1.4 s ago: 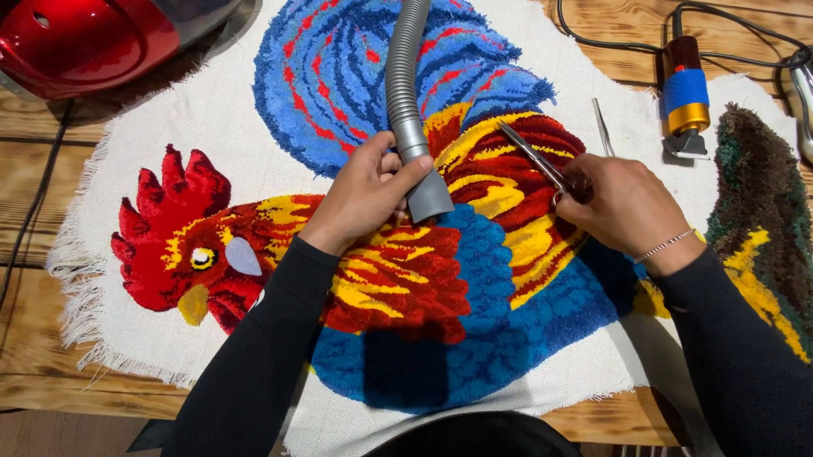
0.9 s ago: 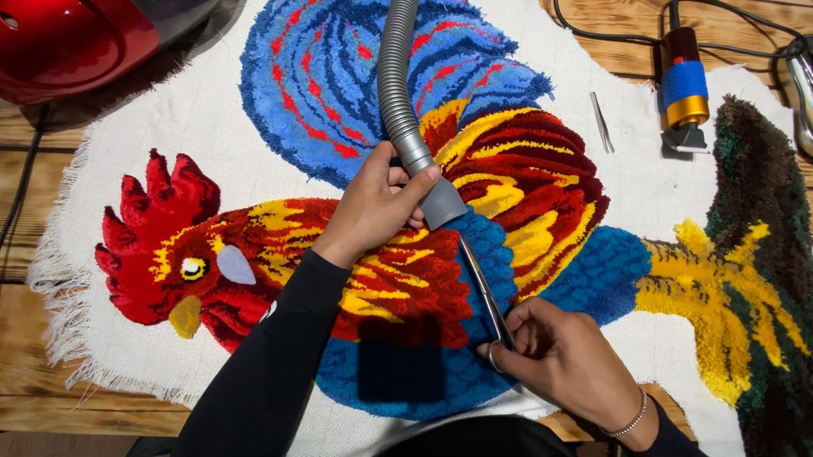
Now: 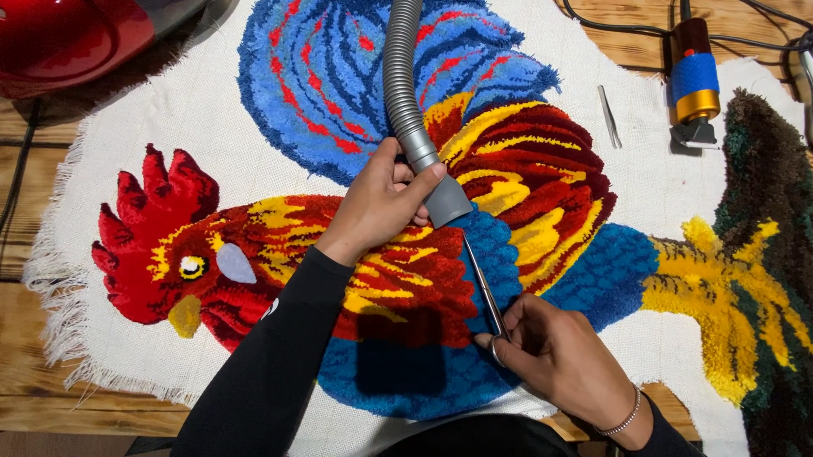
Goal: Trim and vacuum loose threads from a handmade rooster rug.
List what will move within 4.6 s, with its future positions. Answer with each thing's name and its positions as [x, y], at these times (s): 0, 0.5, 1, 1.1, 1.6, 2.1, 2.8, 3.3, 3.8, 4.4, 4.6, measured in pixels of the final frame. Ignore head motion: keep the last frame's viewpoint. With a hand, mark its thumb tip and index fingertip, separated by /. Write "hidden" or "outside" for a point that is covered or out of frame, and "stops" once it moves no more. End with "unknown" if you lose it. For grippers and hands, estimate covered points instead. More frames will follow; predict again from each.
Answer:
grey vacuum hose with nozzle: [400, 96] [403, 98] [403, 98] [404, 98] [403, 98] [404, 98] [414, 102] [428, 86] [466, 30] [468, 31] [470, 53]
metal scissors: [488, 300] [488, 303] [486, 300] [486, 300] [487, 301] [487, 300] [499, 298] [545, 246] [552, 246] [578, 215] [605, 208]
left hand: [441, 167]/[425, 156] [444, 168]/[427, 158] [443, 169]/[426, 158] [444, 169]/[426, 158] [444, 169]/[427, 159] [444, 170]/[429, 159] [454, 180]/[438, 165] [463, 188]/[445, 168] [483, 150]/[477, 127] [484, 138]/[483, 107] [473, 160]/[481, 127]
right hand: [484, 341]/[511, 337] [475, 345]/[513, 351] [475, 342]/[506, 344] [474, 342]/[507, 343] [474, 342]/[510, 346] [477, 342]/[510, 348] [495, 340]/[528, 351] [549, 279]/[558, 283] [566, 292]/[591, 267] [601, 259]/[610, 237] [625, 247]/[643, 228]

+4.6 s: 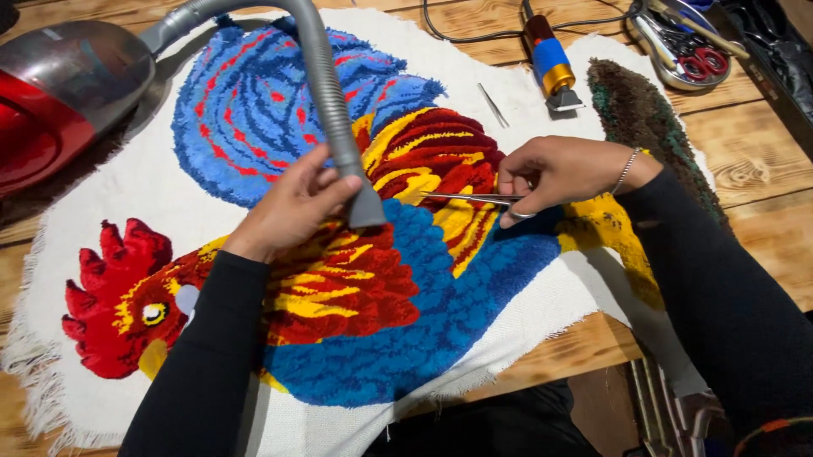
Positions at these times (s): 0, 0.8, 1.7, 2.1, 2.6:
grey vacuum hose with nozzle: [330, 102] [374, 111] [331, 93] stops
left hand: [358, 183]/[362, 156] [386, 192]/[392, 170] [359, 167]/[340, 136] [360, 170]/[359, 131] [362, 175]/[361, 140]

